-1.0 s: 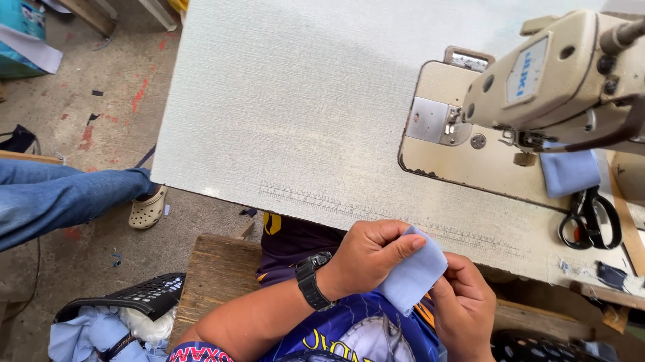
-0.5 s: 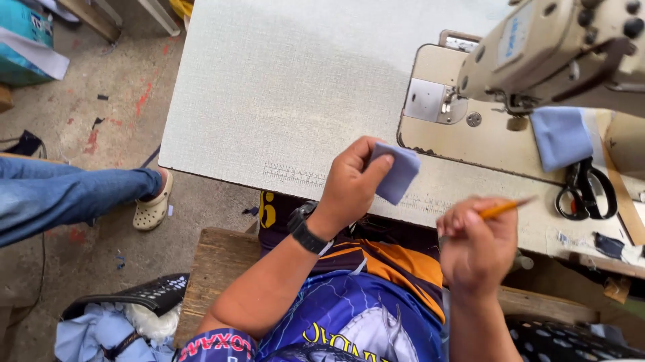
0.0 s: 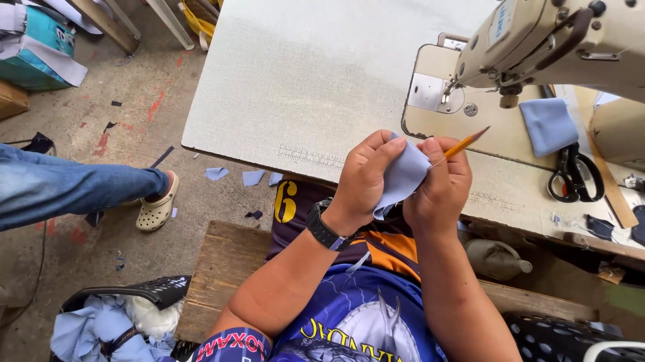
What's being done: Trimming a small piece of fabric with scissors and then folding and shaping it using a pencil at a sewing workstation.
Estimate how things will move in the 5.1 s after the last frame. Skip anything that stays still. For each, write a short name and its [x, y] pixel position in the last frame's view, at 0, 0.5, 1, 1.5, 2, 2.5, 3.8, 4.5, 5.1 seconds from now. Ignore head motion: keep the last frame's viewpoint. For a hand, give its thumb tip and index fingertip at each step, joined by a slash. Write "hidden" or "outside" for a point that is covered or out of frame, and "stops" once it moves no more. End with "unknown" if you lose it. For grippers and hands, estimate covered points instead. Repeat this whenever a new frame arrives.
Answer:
small light blue fabric piece: [403, 173] [405, 181] [402, 163] [381, 144] [413, 180] [429, 207] [426, 153] [417, 185] [418, 188]
orange pencil: [456, 149] [475, 145] [470, 149] [436, 174] [435, 204] hidden [531, 143] stops
left hand: [401, 138]/[405, 148] [401, 154]/[401, 157] [395, 137]/[399, 139] [378, 111]/[391, 129] [398, 139]/[404, 163] [426, 170]/[432, 175] [421, 166]/[417, 151] [410, 159]/[412, 166] [406, 150]/[408, 163]
right hand: [441, 139]/[430, 142] [453, 140]/[438, 145] [444, 142]/[436, 144] [438, 203]/[444, 176] [433, 214]/[436, 192] [436, 222]/[446, 215] [422, 159]/[423, 155] [429, 193]/[430, 188] [439, 215]/[435, 230]

